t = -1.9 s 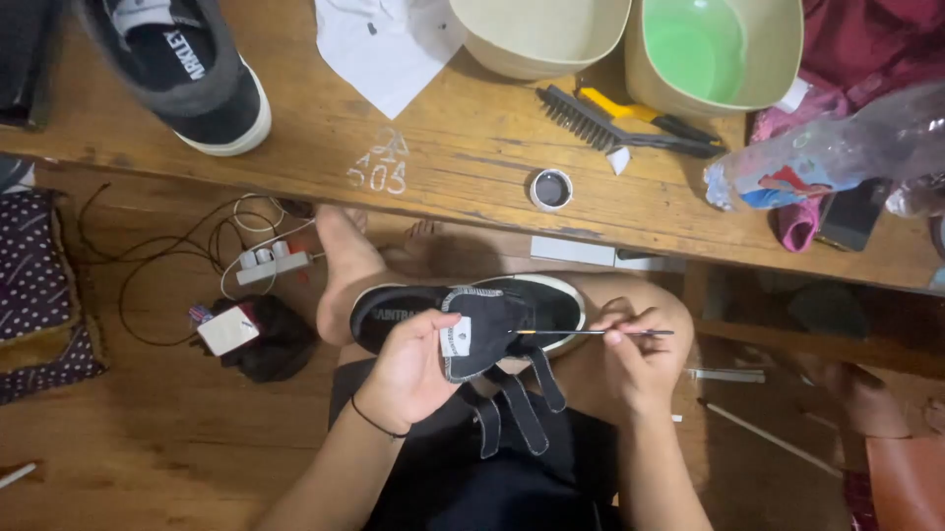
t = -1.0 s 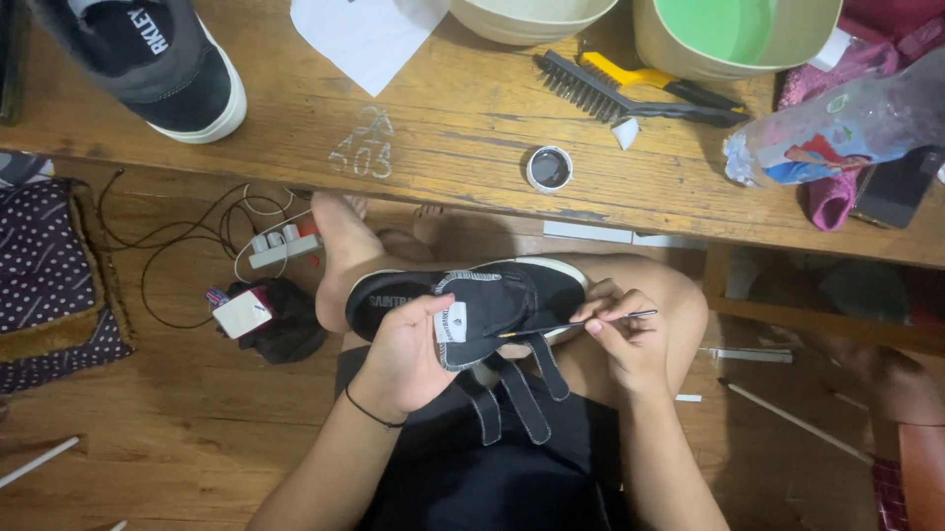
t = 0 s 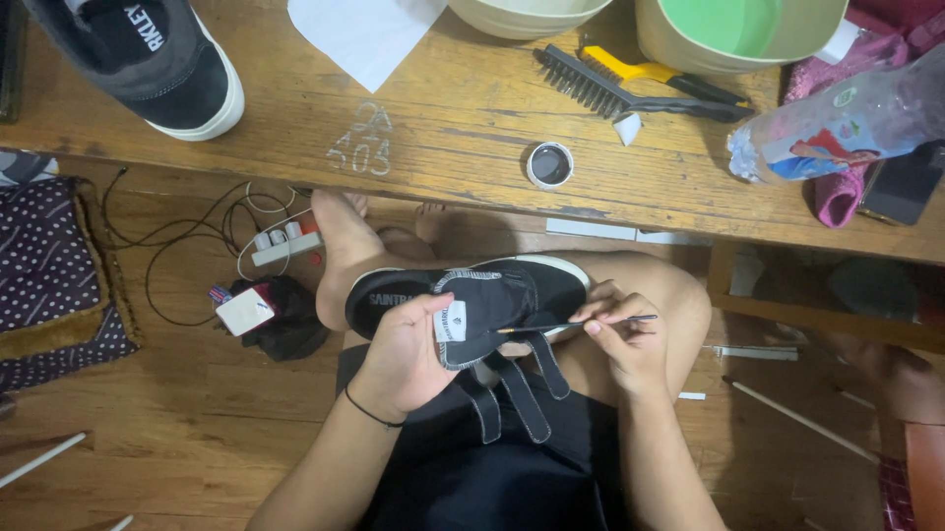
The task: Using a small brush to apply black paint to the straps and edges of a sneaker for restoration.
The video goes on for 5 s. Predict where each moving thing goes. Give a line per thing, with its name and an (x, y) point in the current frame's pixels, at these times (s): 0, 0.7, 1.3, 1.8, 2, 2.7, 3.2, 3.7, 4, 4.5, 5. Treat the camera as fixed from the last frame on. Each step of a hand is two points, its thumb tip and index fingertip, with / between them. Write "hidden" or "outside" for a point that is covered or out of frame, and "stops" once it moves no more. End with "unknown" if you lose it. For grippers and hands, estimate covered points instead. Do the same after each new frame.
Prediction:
thin paintbrush: (576, 324) (578, 324) (599, 320) (652, 210) (638, 206) (714, 255) (586, 325) (578, 326) stops
right hand: (585, 323)/(603, 324) (589, 321)/(608, 326) (612, 318)/(631, 324) (647, 210)/(663, 227) (637, 202)/(646, 219) (704, 254)/(734, 263) (597, 322)/(615, 325) (591, 327)/(607, 329) stops

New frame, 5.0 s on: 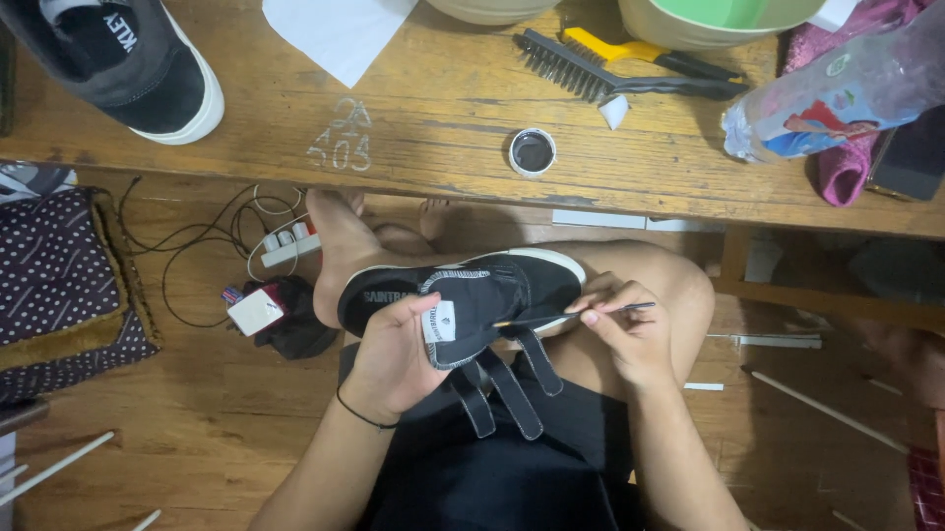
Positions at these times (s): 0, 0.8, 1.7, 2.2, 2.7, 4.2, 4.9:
thin paintbrush: (571, 314) (580, 311) (581, 309) (576, 302) (576, 310) (679, 180) (611, 311)
left hand: (440, 291)/(472, 285) (438, 294)/(471, 285) (436, 295)/(468, 286) (438, 292)/(473, 286) (446, 290)/(478, 286) (441, 303)/(473, 290) (449, 329)/(480, 305)
right hand: (580, 316)/(598, 315) (589, 310)/(606, 311) (592, 308)/(610, 310) (586, 297)/(603, 296) (589, 303)/(606, 308) (702, 178)/(730, 197) (633, 308)/(646, 309)

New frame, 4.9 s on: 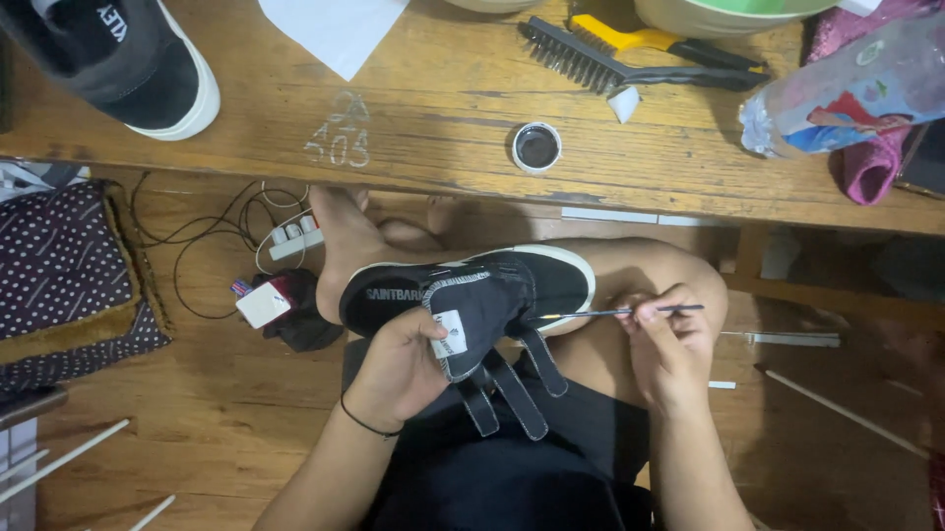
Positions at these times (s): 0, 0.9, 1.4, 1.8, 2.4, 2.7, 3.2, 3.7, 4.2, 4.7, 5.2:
thin paintbrush: (617, 311) (590, 299) (586, 308) (584, 306) (592, 301) (593, 300) (590, 303) (591, 302) (593, 301) (740, 268) (649, 174)
left hand: (448, 329)/(481, 304) (443, 326)/(475, 300) (441, 327)/(475, 303) (440, 327)/(473, 303) (441, 329)/(473, 303) (439, 328)/(472, 306) (447, 328)/(481, 300) (471, 329)/(487, 285) (479, 332)/(493, 291) (478, 323)/(495, 291) (462, 323)/(473, 289)
right hand: (640, 308)/(654, 310) (607, 290)/(619, 292) (601, 300)/(612, 303) (602, 296)/(612, 299) (605, 291)/(617, 294) (608, 291)/(619, 294) (608, 294)/(617, 295) (609, 296)/(620, 295) (612, 291)/(622, 294) (743, 258)/(772, 267) (658, 163)/(670, 181)

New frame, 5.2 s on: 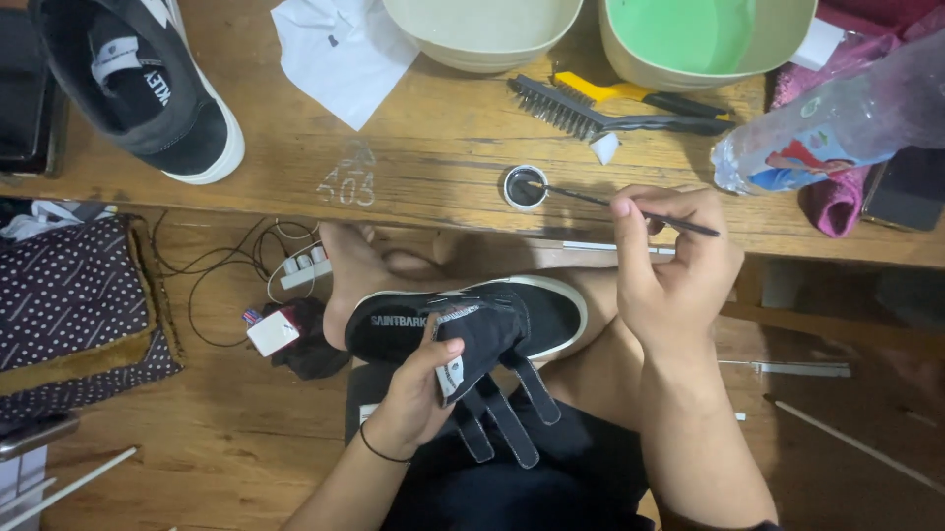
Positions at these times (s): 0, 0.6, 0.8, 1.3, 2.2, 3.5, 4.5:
thin paintbrush: (620, 207) (715, 267) (622, 319) (574, 345) (576, 354) (586, 337) (569, 343)
left hand: (457, 346)/(470, 313) (419, 319)/(457, 304) (399, 312)/(448, 313) (391, 313)/(439, 298) (394, 310)/(442, 300) (404, 315)/(450, 304) (410, 312)/(453, 300)
right hand: (627, 197)/(639, 213) (718, 264)/(743, 267) (642, 313)/(657, 324) (596, 348)/(606, 351) (597, 360)/(609, 363) (607, 333)/(617, 342) (586, 339)/(599, 345)

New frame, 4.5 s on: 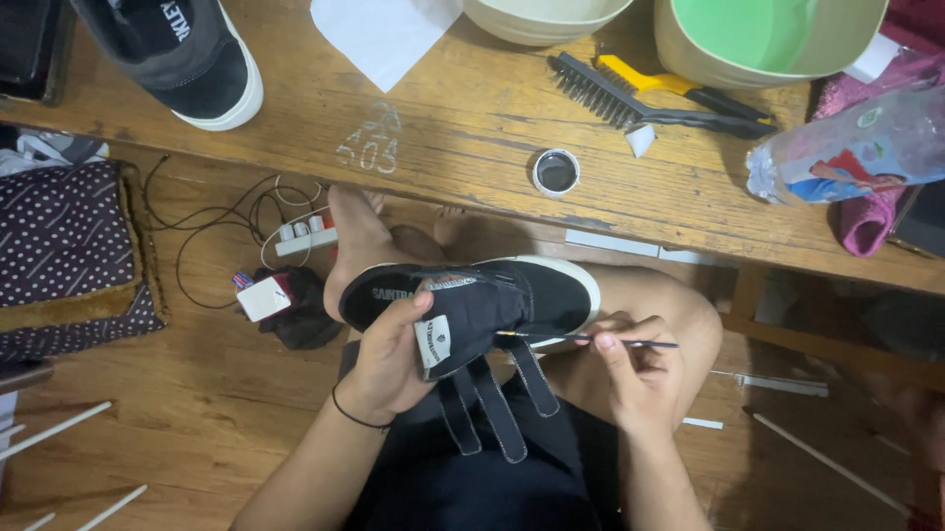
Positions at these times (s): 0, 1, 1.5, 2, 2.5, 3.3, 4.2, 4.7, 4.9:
thin paintbrush: (583, 339) (668, 200) (666, 200) (650, 205) (727, 245) (574, 309) (582, 311) stops
left hand: (429, 292)/(473, 284) (488, 338)/(505, 302) (475, 349)/(500, 300) (470, 350)/(500, 296) (470, 340)/(485, 304) (460, 351)/(497, 293) stops
right hand: (601, 337)/(614, 344) (686, 191)/(705, 212) (675, 187)/(684, 207) (656, 196)/(670, 213) (741, 237)/(766, 251) (589, 298)/(609, 292) (601, 303)/(619, 298) (598, 315)/(618, 312) (608, 311)/(627, 309)

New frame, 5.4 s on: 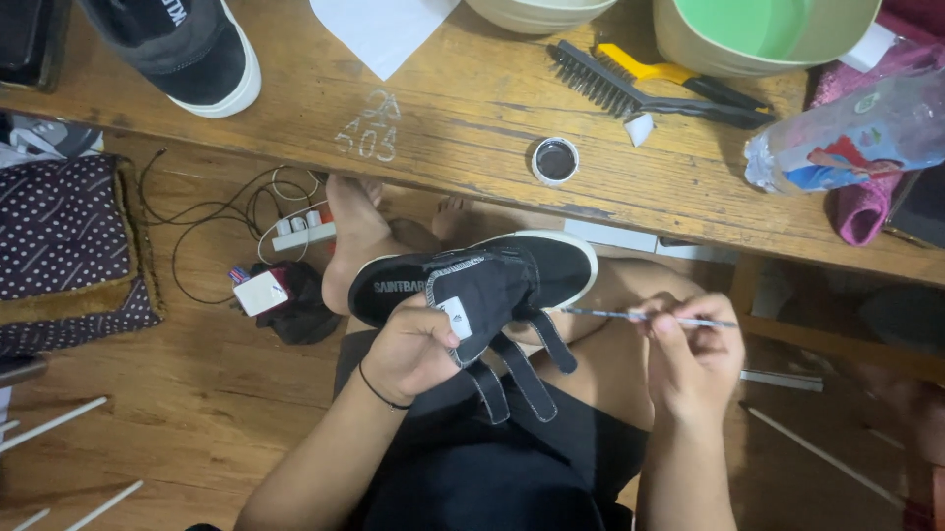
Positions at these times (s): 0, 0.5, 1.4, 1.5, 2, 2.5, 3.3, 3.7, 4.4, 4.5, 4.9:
thin paintbrush: (644, 316) (546, 408) (521, 408) (531, 414) (576, 350) (585, 354) (563, 397) (661, 397) (641, 205) (645, 207) (678, 212)
right hand: (655, 314)/(680, 317) (564, 438)/(576, 438) (532, 437)/(540, 440) (543, 435)/(549, 430) (587, 345)/(607, 353) (588, 348)/(605, 358) (562, 397)/(585, 406) (660, 383)/(697, 399) (647, 198)/(670, 216) (652, 201)/(674, 222) (685, 203)/(705, 228)

